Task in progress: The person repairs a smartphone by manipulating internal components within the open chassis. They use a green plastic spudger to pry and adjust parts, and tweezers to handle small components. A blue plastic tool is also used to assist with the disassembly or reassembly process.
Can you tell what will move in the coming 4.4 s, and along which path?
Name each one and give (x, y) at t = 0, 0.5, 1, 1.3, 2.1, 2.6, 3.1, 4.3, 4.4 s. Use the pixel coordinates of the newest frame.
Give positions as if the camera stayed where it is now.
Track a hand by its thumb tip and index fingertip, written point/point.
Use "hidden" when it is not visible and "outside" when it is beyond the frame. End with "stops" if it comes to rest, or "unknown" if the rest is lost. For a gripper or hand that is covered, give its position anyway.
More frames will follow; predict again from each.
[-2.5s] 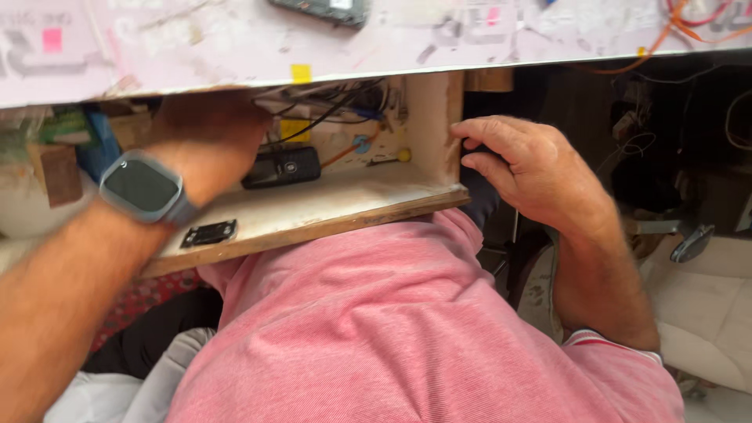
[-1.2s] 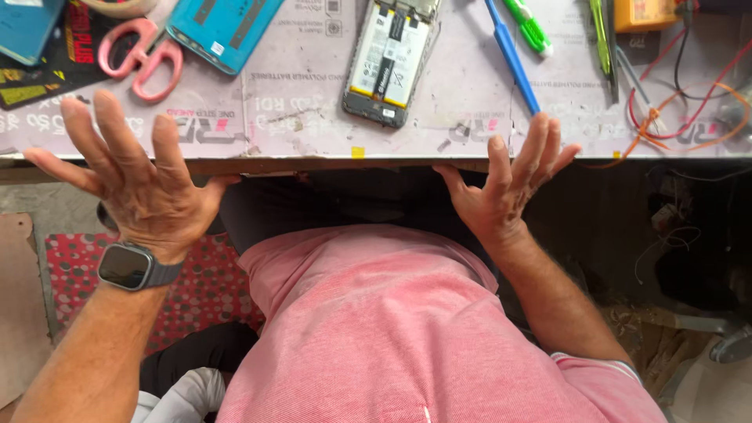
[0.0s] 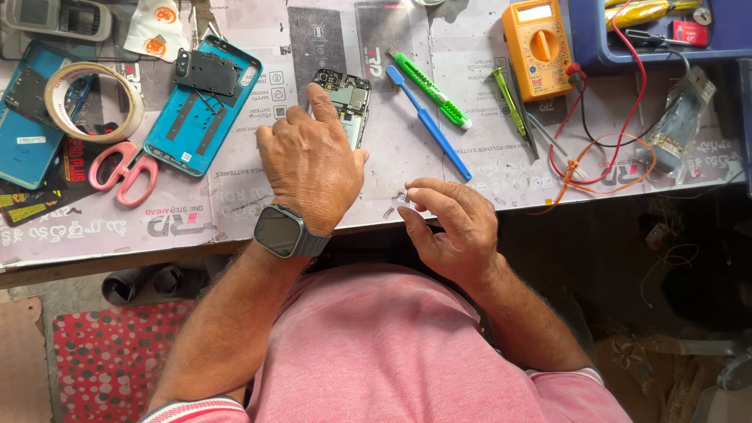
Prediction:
opened smartphone with exposed battery: (345, 120) (346, 128) (350, 140) (358, 132) (357, 136) (356, 149) (355, 154) stops
left hand: (365, 156)/(305, 84) (370, 151)/(313, 106) (361, 147)/(356, 127) (365, 139)/(358, 115) (342, 105)/(340, 66) (348, 100)/(337, 58) (346, 112)/(336, 58) (341, 115)/(337, 62) (340, 115)/(337, 59)
right hand: (401, 206)/(415, 194) (400, 208)/(415, 196) (403, 185)/(423, 136) (383, 137)/(375, 109) (377, 99)/(361, 85) (367, 114)/(355, 97) (369, 123)/(360, 110) stops

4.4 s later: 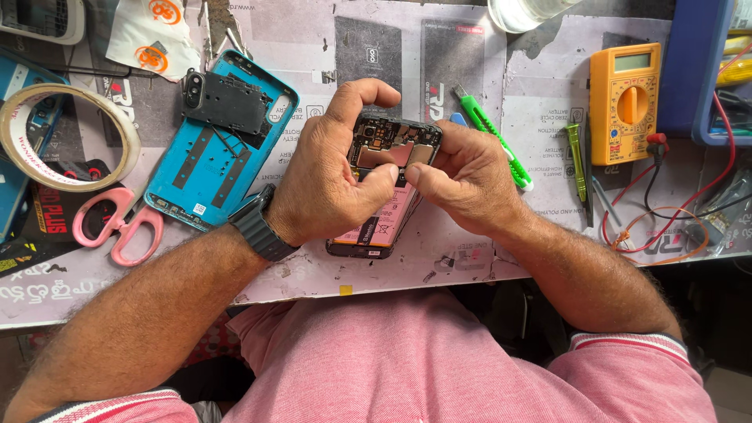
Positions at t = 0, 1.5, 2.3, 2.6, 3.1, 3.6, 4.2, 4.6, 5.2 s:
left hand: (387, 166)/(392, 96) (393, 169)/(385, 114) (392, 170)/(378, 107) (399, 176)/(382, 111) (391, 174)/(390, 115) (395, 172)/(392, 112) (393, 174)/(391, 109) (394, 174)/(391, 115) (396, 172)/(382, 109)
right hand: (414, 171)/(401, 152) (421, 186)/(411, 173) (405, 170)/(403, 162) (413, 176)/(403, 160) (415, 185)/(414, 181) (414, 186)/(408, 176) (418, 186)/(419, 182) (416, 188)/(415, 183) (412, 189)/(408, 179)

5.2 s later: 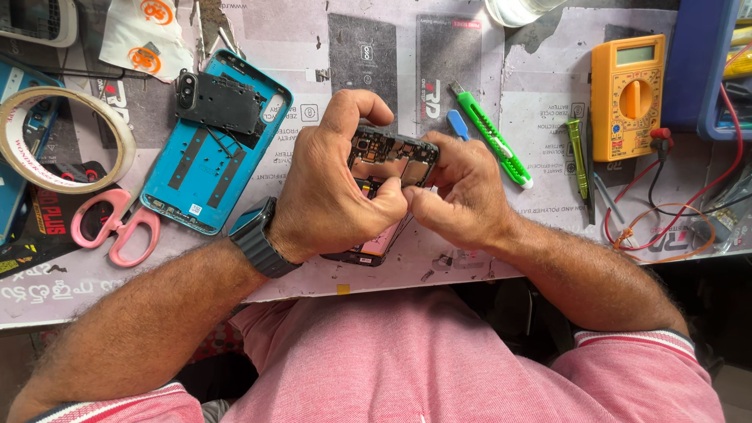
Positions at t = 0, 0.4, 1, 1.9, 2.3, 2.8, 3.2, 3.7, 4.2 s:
opened smartphone with exposed battery: (382, 195) (388, 196) (387, 197) (398, 201) (407, 193) (391, 212) (387, 213) (391, 207) (390, 207)
black motherboard cover plate: (219, 102) (219, 102) (219, 102) (219, 102) (208, 96) (247, 113) (411, 147) (414, 158) (412, 157)
left hand: (397, 177)/(382, 112) (375, 183)/(389, 109) (391, 173)/(387, 117) (415, 165)/(404, 144) (422, 144)/(432, 124) (410, 193)/(406, 131) (392, 198)/(400, 164) (378, 178)/(385, 172) (398, 173)/(405, 159)
right hand: (413, 192)/(409, 183) (414, 181)/(407, 164) (410, 179)/(405, 161) (272, 139)/(255, 114) (229, 129)/(216, 77) (265, 159)/(238, 107) (421, 182)/(412, 132) (419, 186)/(422, 151) (419, 187)/(426, 145)

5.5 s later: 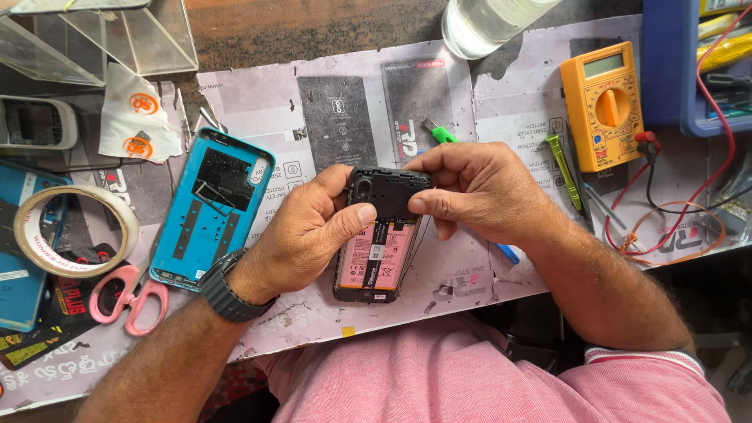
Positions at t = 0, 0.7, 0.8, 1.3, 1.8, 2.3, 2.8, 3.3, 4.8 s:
opened smartphone with exposed battery: (378, 235) (379, 240) (378, 242) (374, 239) (348, 227) (370, 238) (362, 231) (370, 240) (376, 237)
black motherboard cover plate: (389, 194) (389, 201) (389, 202) (385, 190) (360, 164) (386, 187) (378, 181) (377, 188) (379, 195)
left hand: (371, 210)/(383, 193) (374, 212)/(371, 206) (374, 212)/(367, 208) (377, 201)/(362, 198) (351, 171)/(336, 178) (380, 190)/(352, 188) (370, 187)/(360, 187) (363, 190)/(369, 179) (367, 223)/(375, 171)
right hand: (416, 202)/(402, 177) (416, 205)/(402, 193) (415, 205)/(401, 195) (415, 188)/(407, 178) (523, 178)/(524, 155) (617, 194)/(623, 189) (509, 238)/(516, 215) (429, 210)/(430, 171) (409, 224)/(412, 186)

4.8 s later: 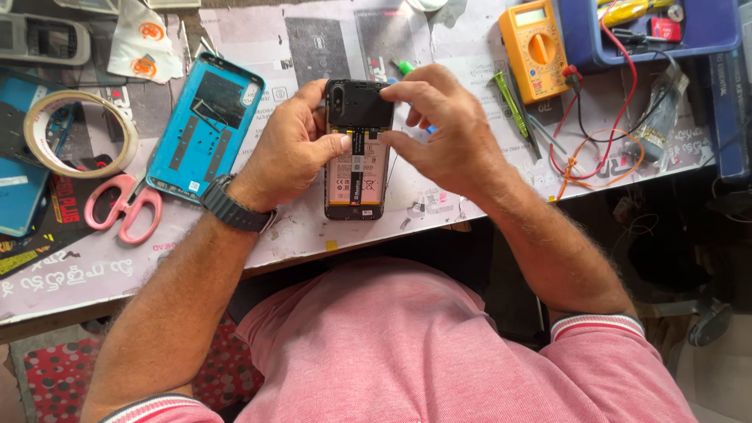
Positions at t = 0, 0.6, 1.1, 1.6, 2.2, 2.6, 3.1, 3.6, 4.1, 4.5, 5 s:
opened smartphone with exposed battery: (357, 150) (352, 168) (356, 161) (358, 167) (352, 168) (353, 170) (353, 169) (352, 164) (352, 164) (352, 164) (362, 154)
black motherboard cover plate: (360, 105) (353, 118) (362, 116) (366, 120) (365, 124) (367, 126) (367, 125) (371, 111) (241, 113) (231, 114) (220, 116)
green utility knife: (407, 69) (407, 69) (407, 69) (407, 69) (414, 172) (402, 171) (397, 168) (422, 167) (440, 134) (438, 129) (443, 140)
blue toothbrush: (431, 129) (431, 129) (431, 129) (431, 129) (431, 129) (431, 129) (431, 129) (431, 129) (443, 101) (448, 110) (448, 110)
left hand: (349, 142)/(355, 96) (350, 149)/(335, 116) (347, 137)/(349, 103) (346, 139)/(354, 118) (351, 144)/(357, 121) (353, 146)/(361, 120) (357, 147)/(359, 120) (355, 123)/(347, 118) (219, 118)/(209, 119) (246, 162)/(236, 139) (381, 192)/(344, 118)
right hand: (386, 138)/(387, 97) (373, 132)/(367, 102) (422, 137)/(431, 110) (475, 110)/(484, 99) (426, 188)/(428, 169) (412, 187)/(413, 170) (411, 187)/(406, 171) (428, 182)/(431, 164) (436, 165)/(441, 146) (428, 159)/(430, 149) (525, 132)/(532, 121)

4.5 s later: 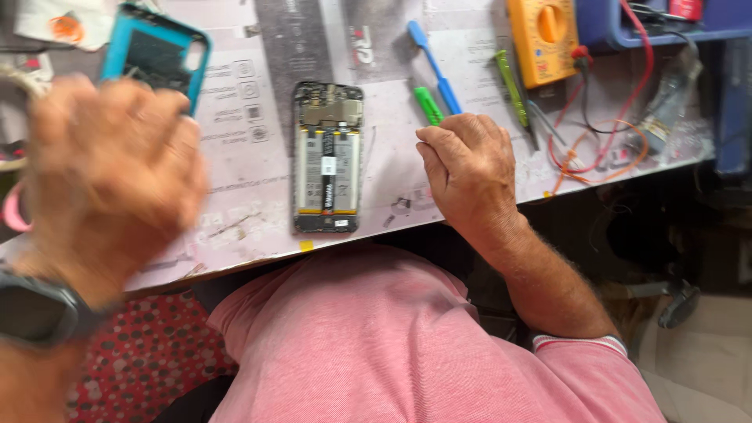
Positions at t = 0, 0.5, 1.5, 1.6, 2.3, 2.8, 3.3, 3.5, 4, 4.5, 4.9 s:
opened smartphone with exposed battery: (328, 157) (342, 144) (337, 151) (342, 156) (339, 220) (336, 142) (339, 142) (341, 143) (338, 145) (349, 149) (349, 142)
black motherboard cover plate: (173, 102) (157, 105) stops
metal tweezers: (529, 118) (533, 112) (538, 105) (543, 111) (461, 195) (448, 169) (438, 161) (435, 159) (432, 160) (436, 155) (440, 146)
left hand: (202, 155)/(188, 128) (366, 184)/(321, 98) (362, 176)/(316, 92) (360, 154)/(342, 80) (400, 175)/(384, 128) (357, 193)/(315, 104) (356, 190)/(312, 100) (357, 191)/(313, 100) (362, 194)/(315, 102) (367, 168)/(338, 99) (363, 165)/(336, 88)
right hand: (419, 147)/(422, 136) (529, 116)/(538, 105) (543, 132)/(553, 94) (540, 154)/(540, 108) (425, 187)/(420, 162) (433, 168)/(424, 153) (429, 157)/(423, 155) (428, 158)/(420, 152) (425, 157)/(419, 152) (429, 157)/(422, 152) (435, 154)/(431, 144)

